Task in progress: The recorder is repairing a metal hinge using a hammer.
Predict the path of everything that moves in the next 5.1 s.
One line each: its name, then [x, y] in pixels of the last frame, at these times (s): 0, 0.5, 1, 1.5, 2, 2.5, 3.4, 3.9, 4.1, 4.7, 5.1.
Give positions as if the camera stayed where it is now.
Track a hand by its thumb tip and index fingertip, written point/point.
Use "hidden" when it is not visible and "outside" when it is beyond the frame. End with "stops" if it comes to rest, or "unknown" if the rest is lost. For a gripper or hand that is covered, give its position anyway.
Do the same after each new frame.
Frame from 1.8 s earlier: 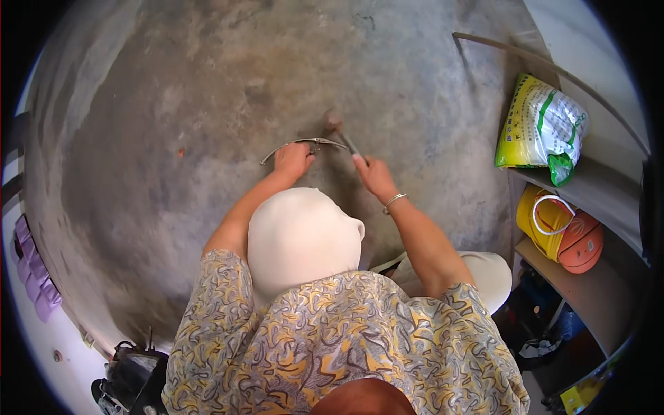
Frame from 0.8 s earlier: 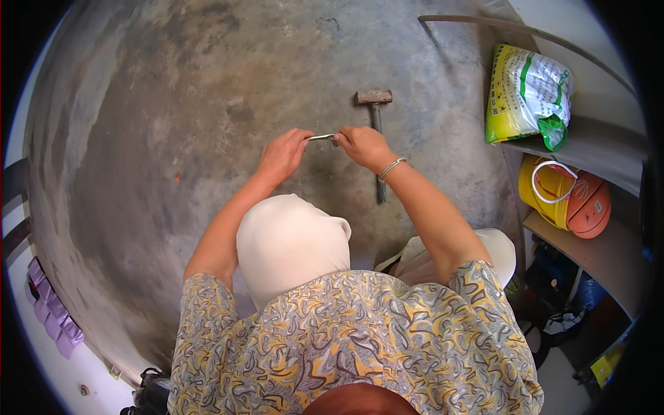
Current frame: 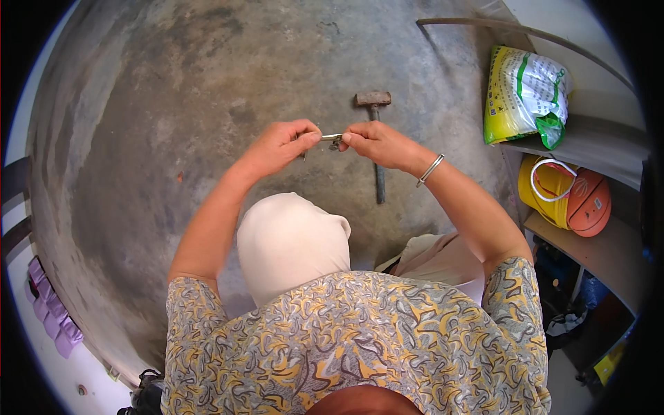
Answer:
curved metal hinge with latches: [327, 137] [328, 135] [326, 147] [330, 129] [330, 126] [331, 119] [327, 116] [316, 101] [317, 115] [326, 110] [320, 110]
left hand: [318, 139]/[309, 150] [315, 137]/[300, 144] [311, 148]/[290, 160] [312, 130]/[294, 152] [310, 121]/[296, 152] [313, 116]/[307, 146] [318, 124]/[305, 138] [303, 109]/[297, 117] [299, 114]/[295, 125] [304, 102]/[315, 134] [306, 112]/[290, 125]
right hand: [343, 137]/[344, 151] [352, 139]/[352, 151] [349, 152]/[353, 170] [367, 137]/[368, 151] [368, 121]/[365, 142] [367, 115]/[366, 137] [344, 118]/[349, 124] [340, 100]/[346, 103] [350, 113]/[352, 127] [375, 94]/[363, 133] [347, 116]/[357, 117]

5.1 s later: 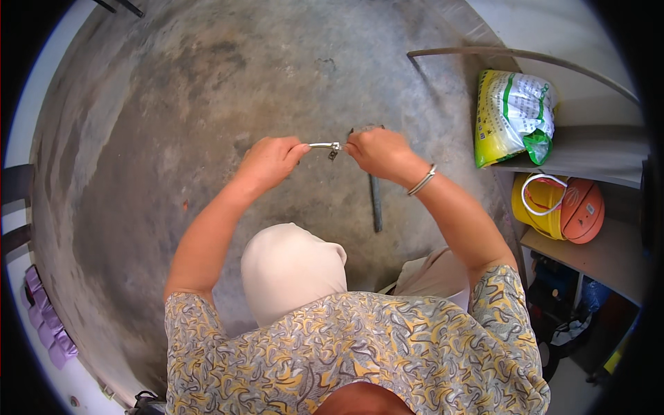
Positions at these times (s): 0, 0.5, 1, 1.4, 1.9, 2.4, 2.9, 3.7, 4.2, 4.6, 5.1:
curved metal hinge with latches: [320, 145] [340, 120] [316, 145] [318, 136] [306, 130] [308, 141] [317, 138] [324, 129] [320, 115] [319, 142] [325, 132]
left hand: [307, 147]/[292, 159] [337, 135]/[331, 141] [297, 144]/[297, 163] [308, 131]/[315, 153] [287, 131]/[277, 144] [296, 147]/[279, 152] [303, 145]/[301, 170] [317, 138]/[307, 144] [301, 124]/[296, 129] [299, 144]/[297, 165] [314, 135]/[331, 153]
right hand: [344, 150]/[353, 150] [353, 113]/[343, 122] [348, 137]/[359, 161] [349, 117]/[350, 148] [339, 142]/[338, 158] [344, 149]/[354, 159] [350, 123]/[343, 154] [352, 120]/[352, 134] [351, 114]/[358, 117] [360, 132]/[354, 164] [356, 120]/[346, 148]

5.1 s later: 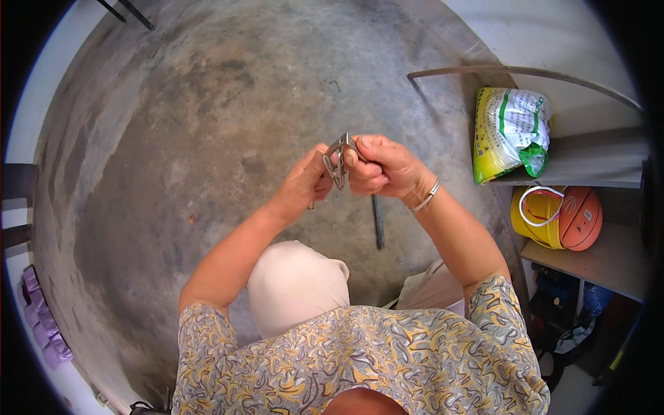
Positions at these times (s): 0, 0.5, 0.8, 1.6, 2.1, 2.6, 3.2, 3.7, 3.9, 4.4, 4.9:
curved metal hinge with latches: [333, 149] [321, 151] [338, 139] [319, 142] [312, 149] [319, 139] [317, 138] [325, 143] [315, 143] [319, 154] [318, 154]
left hand: [322, 152]/[338, 169] [308, 158]/[295, 158] [332, 159]/[332, 143] [294, 148]/[306, 150] [295, 154]/[309, 177] [306, 151]/[301, 152] [295, 143]/[292, 138] [313, 142]/[325, 170] [294, 143]/[298, 169] [303, 156]/[284, 163] [297, 153]/[293, 180]
right hand: [362, 138]/[353, 164] [345, 157]/[354, 163] [350, 128]/[340, 137] [367, 142]/[364, 142] [356, 143]/[341, 165] [349, 144]/[358, 147] [362, 138]/[367, 144] [366, 137]/[350, 159] [358, 137]/[349, 155] [367, 162]/[371, 162] [357, 149]/[354, 163]

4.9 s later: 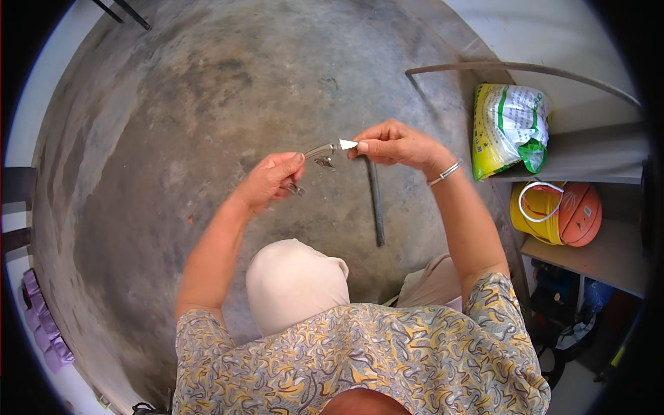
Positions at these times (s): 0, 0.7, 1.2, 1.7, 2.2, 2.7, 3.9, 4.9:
curved metal hinge with latches: [319, 150] [308, 151] [318, 160] [314, 143] [321, 156] [314, 157] [310, 154] [320, 180]
left hand: [298, 150]/[294, 177] [291, 157]/[286, 171] [302, 165]/[286, 182] [299, 149]/[287, 167] [306, 161]/[292, 178] [299, 163]/[288, 175] [293, 149]/[298, 178] [310, 178]/[291, 179]
right hand: [358, 146]/[355, 160] [350, 149]/[354, 158] [353, 161]/[361, 168] [358, 142]/[357, 154] [355, 154]/[363, 162] [352, 158]/[351, 164] [349, 150]/[335, 175] [350, 187]/[353, 183]

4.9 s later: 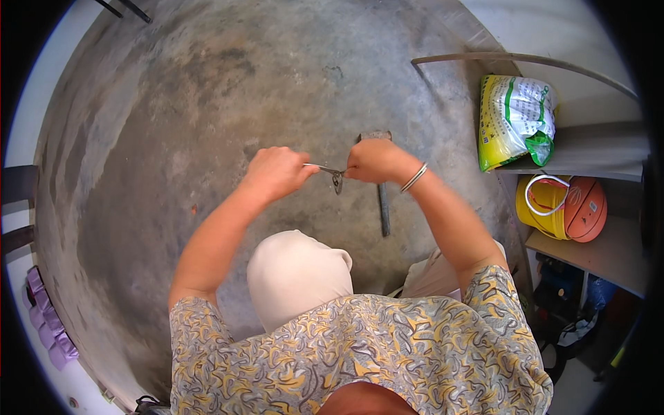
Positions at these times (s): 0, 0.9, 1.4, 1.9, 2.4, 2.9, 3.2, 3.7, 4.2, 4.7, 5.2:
rusty hammer with grey handle: [382, 191] [380, 168] [370, 163] [337, 183] [333, 188] [326, 177] [324, 179] [327, 175] [331, 175] [327, 183] [338, 183]
curved metal hinge with latches: [325, 169] [315, 180] [309, 188] [303, 183] [293, 180] [301, 182] [302, 185] [304, 186] [301, 181] [301, 184] [298, 180]
left hand: [315, 167]/[295, 168] [309, 182]/[309, 195] [299, 191]/[297, 203] [296, 185]/[288, 189] [290, 190]/[286, 194] [294, 186]/[287, 188] [296, 188]/[288, 189] [298, 190]/[289, 190] [294, 184]/[285, 182] [293, 185]/[285, 183] [300, 181]/[291, 173]
right hand: [355, 177]/[358, 173] [379, 191]/[390, 174] [361, 161]/[359, 170] [347, 198]/[356, 193] [343, 200]/[355, 200] [335, 188]/[345, 191] [336, 190]/[347, 192] [337, 188]/[347, 188] [339, 189]/[349, 191] [336, 196]/[346, 196] [346, 194]/[359, 198]

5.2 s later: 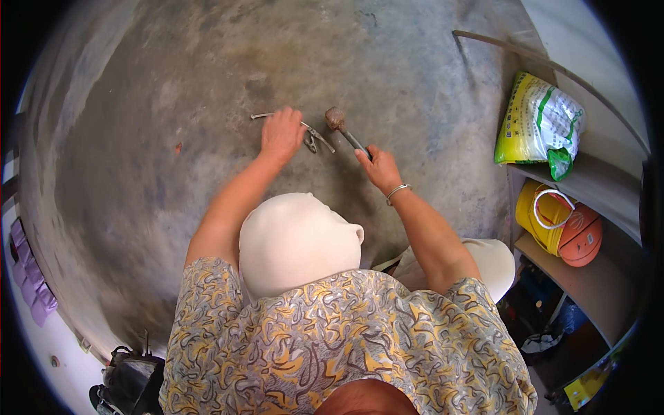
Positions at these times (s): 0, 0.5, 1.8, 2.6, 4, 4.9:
rusty hammer with grey handle: [350, 137] [345, 136] [326, 142] [316, 146] [386, 128] [386, 128]
curved metal hinge with latches: [305, 126] [297, 123] [284, 134] [280, 140] [305, 120] [301, 98]
left hand: [307, 127]/[298, 117] [306, 150]/[298, 146] [301, 155]/[295, 151] [299, 156]/[292, 154] [287, 108]/[280, 92] [293, 106]/[301, 104]
right hand: [357, 151]/[368, 158] [353, 148]/[364, 157] [336, 153]/[351, 156] [327, 155]/[342, 159] [329, 127]/[333, 138] [315, 129]/[308, 102]

